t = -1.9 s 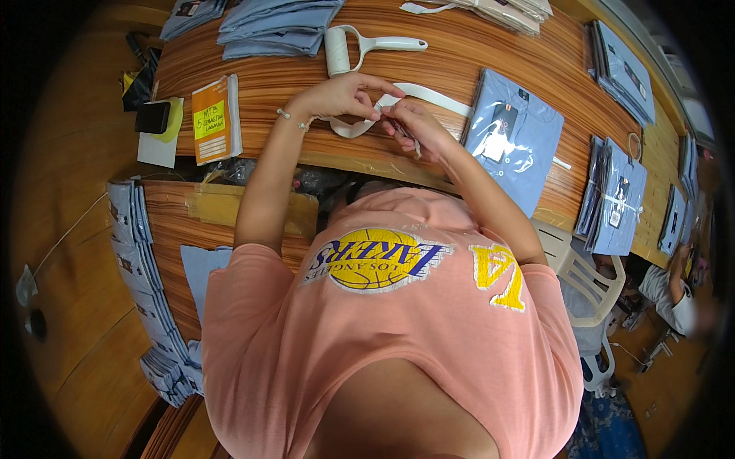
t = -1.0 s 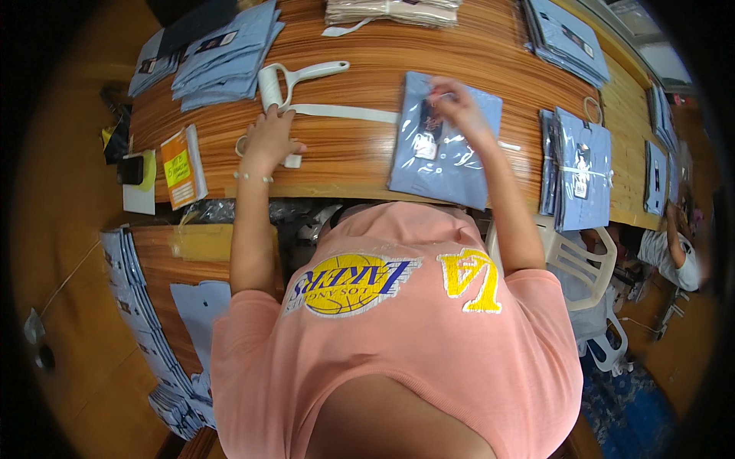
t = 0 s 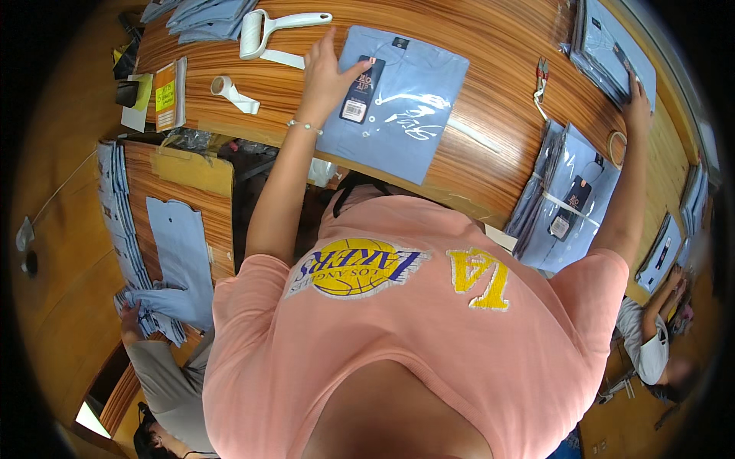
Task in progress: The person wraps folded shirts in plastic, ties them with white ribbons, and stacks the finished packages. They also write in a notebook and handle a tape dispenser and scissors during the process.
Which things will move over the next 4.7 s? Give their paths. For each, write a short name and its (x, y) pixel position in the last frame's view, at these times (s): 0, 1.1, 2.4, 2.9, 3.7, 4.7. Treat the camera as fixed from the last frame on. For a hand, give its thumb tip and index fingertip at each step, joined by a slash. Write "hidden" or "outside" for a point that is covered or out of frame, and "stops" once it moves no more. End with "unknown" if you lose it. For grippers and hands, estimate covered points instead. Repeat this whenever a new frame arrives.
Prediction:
blue shirt in plastic bag: (618, 55) (481, 141) (387, 98) (386, 94) hidden hidden
blue shirt in plastic bag: hidden outside (623, 65) (621, 85) (382, 97) (383, 94)
blue shirt in plastic bag: hidden hidden hidden (570, 15) (570, 15) (627, 77)
left hand: (372, 64)/(340, 33) (425, 93)/(454, 56) (343, 69)/(337, 46) (353, 74)/(356, 54) (351, 75)/(348, 52) (348, 72)/(351, 48)
right hand: (632, 100)/(631, 72) (587, 180)/(558, 140) (632, 99)/(625, 100) (650, 109)/(656, 109) (597, 95)/(590, 93) (672, 111)/(685, 109)

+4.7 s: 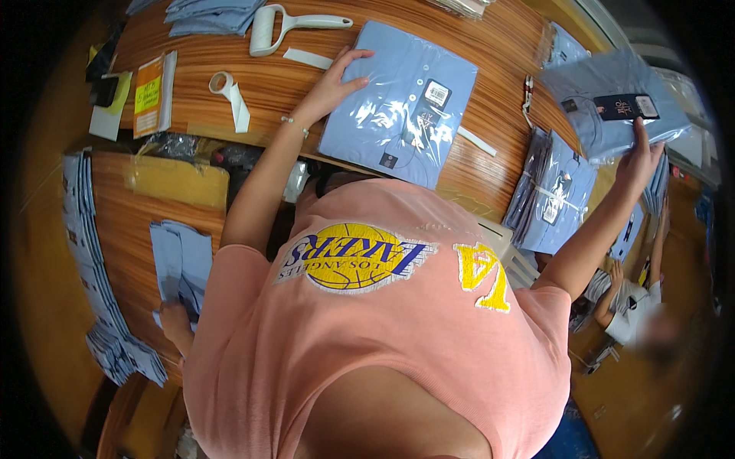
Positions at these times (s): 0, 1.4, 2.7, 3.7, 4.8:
blue shirt in plastic bag: (614, 103) (403, 107) (403, 106) (396, 110) (402, 107)
left hand: (368, 80)/(371, 57) (400, 94)/(417, 69) (411, 45)/(411, 39) (413, 38)/(410, 36) (326, 93)/(316, 84)
right hand: (637, 118)/(648, 114) (405, 95)/(420, 69) (415, 56)/(425, 40) (417, 47)/(431, 34) (463, 158)/(469, 151)

